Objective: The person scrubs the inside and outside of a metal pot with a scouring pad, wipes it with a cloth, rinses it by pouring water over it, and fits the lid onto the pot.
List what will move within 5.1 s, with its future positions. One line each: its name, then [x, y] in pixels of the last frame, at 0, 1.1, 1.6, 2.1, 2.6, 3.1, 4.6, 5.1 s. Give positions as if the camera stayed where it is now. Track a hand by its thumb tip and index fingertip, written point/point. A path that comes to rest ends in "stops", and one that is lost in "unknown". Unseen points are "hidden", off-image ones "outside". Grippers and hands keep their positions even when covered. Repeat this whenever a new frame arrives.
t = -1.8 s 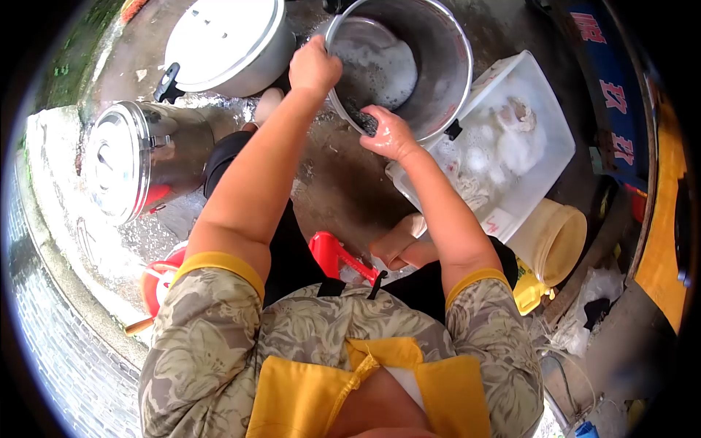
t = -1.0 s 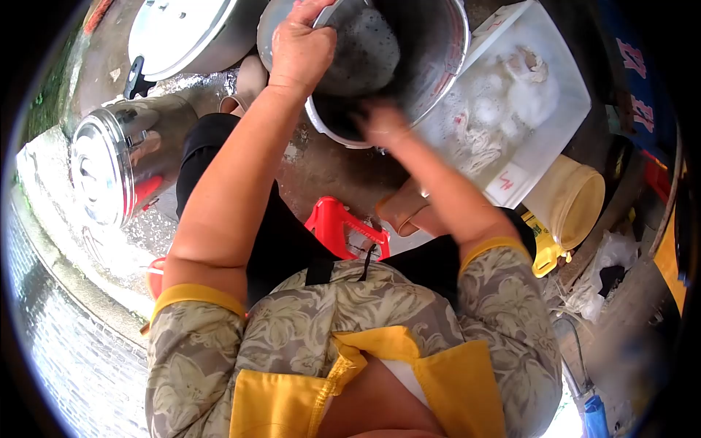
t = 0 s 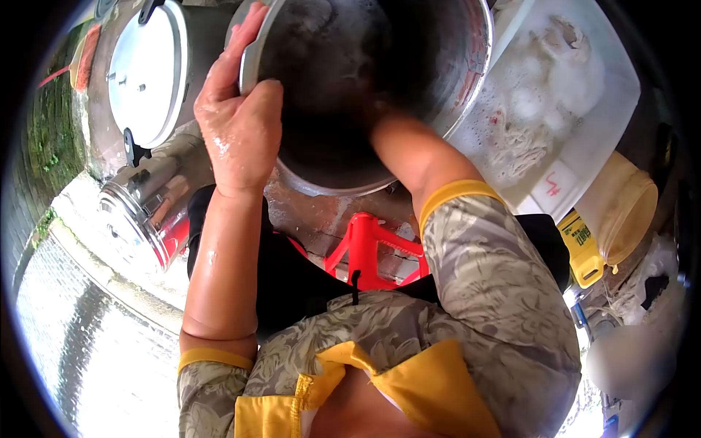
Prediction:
large open metal pot: [361, 77] [365, 63] [361, 66] [342, 96] [338, 90] [343, 76] [355, 42] [358, 41]
steel wool scouring pad: hidden hidden hidden [406, 115] [421, 99] [410, 42] hidden hidden
left hand: [270, 80]/[259, 15] [266, 76]/[269, 6] [277, 63]/outside [283, 63]/outside [270, 62]/outside [275, 60]/outside [278, 43]/outside [282, 36]/outside
right hand: [325, 82]/[326, 66] [346, 29]/[340, 14] [252, 110]/[248, 91] [399, 122]/[402, 103] [426, 112]/[420, 94] [420, 58]/[410, 48] [272, 67]/[262, 44] [338, 55]/[332, 31]

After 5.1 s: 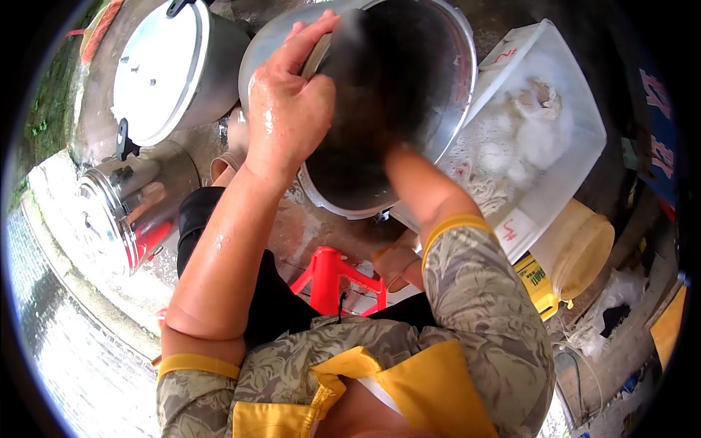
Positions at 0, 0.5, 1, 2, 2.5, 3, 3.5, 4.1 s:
large open metal pot: [367, 99] [362, 114] [359, 108] [365, 118] [369, 110] [357, 70] [346, 73] [314, 118]
steel wool scouring pad: hidden [428, 73] [329, 156] [432, 88] [405, 165] [367, 123] [329, 129] [300, 162]
left hand: [309, 80]/[332, 26] [318, 79]/[340, 24] [312, 76]/[334, 22] [320, 73]/[344, 18] [315, 59]/[298, 12] [284, 96]/[248, 84] [265, 84]/[223, 69] [238, 75]/[164, 89]
right hand: [332, 97]/[332, 73] [438, 84]/[432, 81] [328, 167]/[317, 141] [437, 120]/[422, 97] [421, 176]/[399, 157] [379, 147]/[365, 117] [335, 148]/[328, 113] [274, 170]/[281, 136]

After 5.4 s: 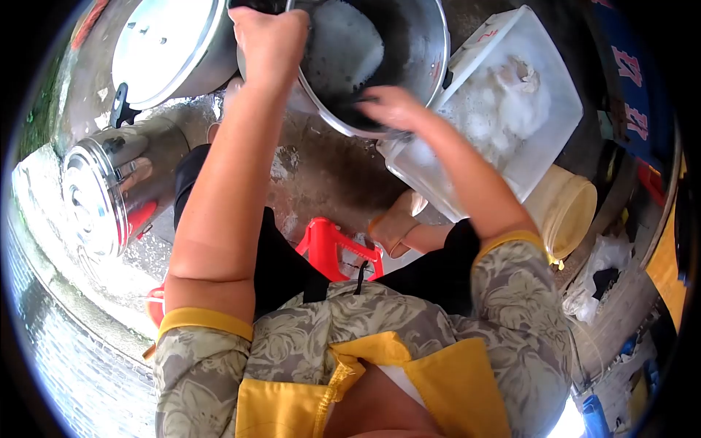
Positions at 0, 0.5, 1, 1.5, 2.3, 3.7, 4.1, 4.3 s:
large open metal pot: [361, 57] [371, 59] [342, 51] [350, 42] [345, 74] [373, 42] [367, 40] [374, 42]
steel wool scouring pad: [361, 107] [415, 84] [361, 91] [342, 110] [304, 141] [310, 100] hidden hidden
left hand: [292, 14]/[255, 12] [304, 20]/[261, 20] [260, 19]/[222, 18] [262, 41]/[252, 16] [303, 27]/outside [328, 11]/outside [329, 11]/outside [330, 10]/outside
right hand: [360, 107]/[363, 98] [408, 81]/[414, 76] [360, 104]/[365, 92] [327, 104]/[336, 92] [284, 98]/[278, 90] [299, 120]/[287, 101] [370, 81]/[368, 73] [284, 73]/[274, 63]

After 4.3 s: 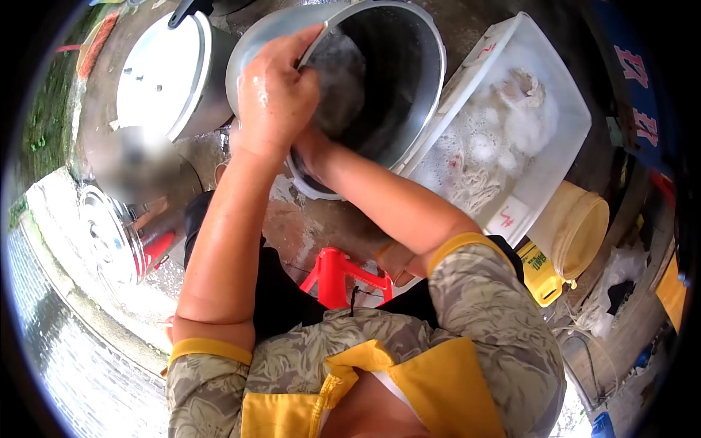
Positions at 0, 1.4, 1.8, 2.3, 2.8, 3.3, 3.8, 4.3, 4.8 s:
large open metal pot: [348, 93] [341, 82] [329, 77] [309, 91] [300, 90] [308, 83] [299, 102] [295, 104] [311, 99]
steel wool scouring pad: hidden hidden [317, 29] outside outside [353, 10] [307, 45] outside [442, 20]
left hand: [299, 64]/[317, 23] [260, 69]/[260, 32] [244, 68]/[240, 32] [259, 78]/[268, 35] [255, 74]/[258, 35] [282, 74]/[295, 33] [295, 67]/[302, 48] [288, 71]/[304, 33] [292, 68]/[308, 31]
right hand: [271, 126]/[263, 113] [302, 109]/[302, 90] [302, 37]/[312, 7] outside [377, 8]/outside [311, 115]/[303, 99] [316, 74]/[293, 36] outside [442, 10]/[451, 13]

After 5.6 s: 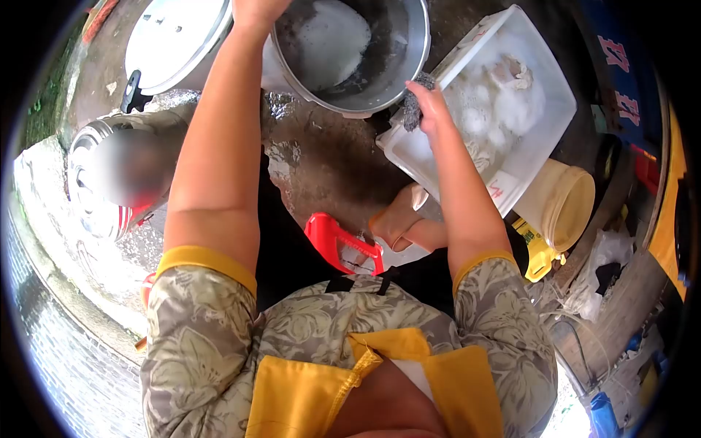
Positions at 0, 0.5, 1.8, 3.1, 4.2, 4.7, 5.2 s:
large open metal pot: [345, 49] [364, 56] [350, 53] [313, 7] outside [378, 12] [387, 8]
steel wool scouring pad: [415, 101] [430, 124] [460, 95] [385, 87] outside stops
white cloth with red print: [478, 153] [478, 153] [478, 153] [478, 153] [478, 153] [478, 153] [463, 111]
left hand: outside outside [338, 139]/[314, 129] outside outside outside outside
right hand: [410, 78]/[412, 79] [429, 101]/[430, 97] [459, 80]/[468, 77] [395, 73]/[394, 67] outside [473, 131]/[493, 140] [476, 112]/[471, 100]

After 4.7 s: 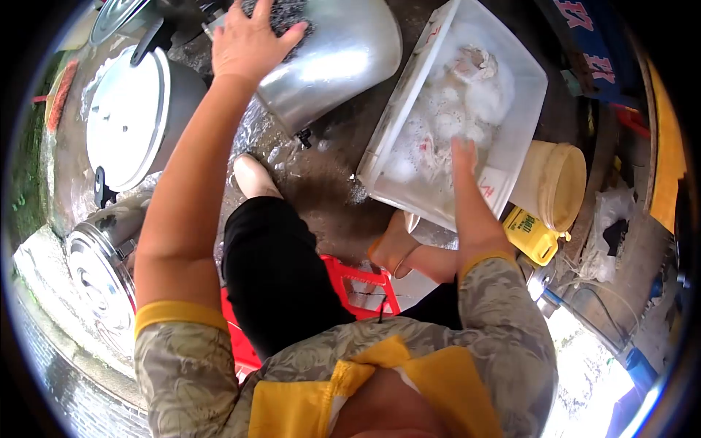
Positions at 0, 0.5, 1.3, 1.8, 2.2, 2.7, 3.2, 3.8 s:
large open metal pot: [318, 55] [326, 46] [297, 52] [296, 54] [296, 56] [304, 58] [318, 54] [320, 52]
steel wool scouring pad: [279, 16] [278, 12] [268, 29] [276, 20] [279, 23] [278, 20] [285, 23] [287, 24]
white cloth with red print: [436, 155] [437, 123] hidden hidden hidden outside [446, 148] [462, 108]
left hand: [298, 29]/outside [306, 29]/outside [308, 37]/[271, 3] [308, 36]/[283, 3] [315, 48]/[290, 13] stops
right hand: [450, 138]/[472, 140] [448, 123]/[440, 111] unknown

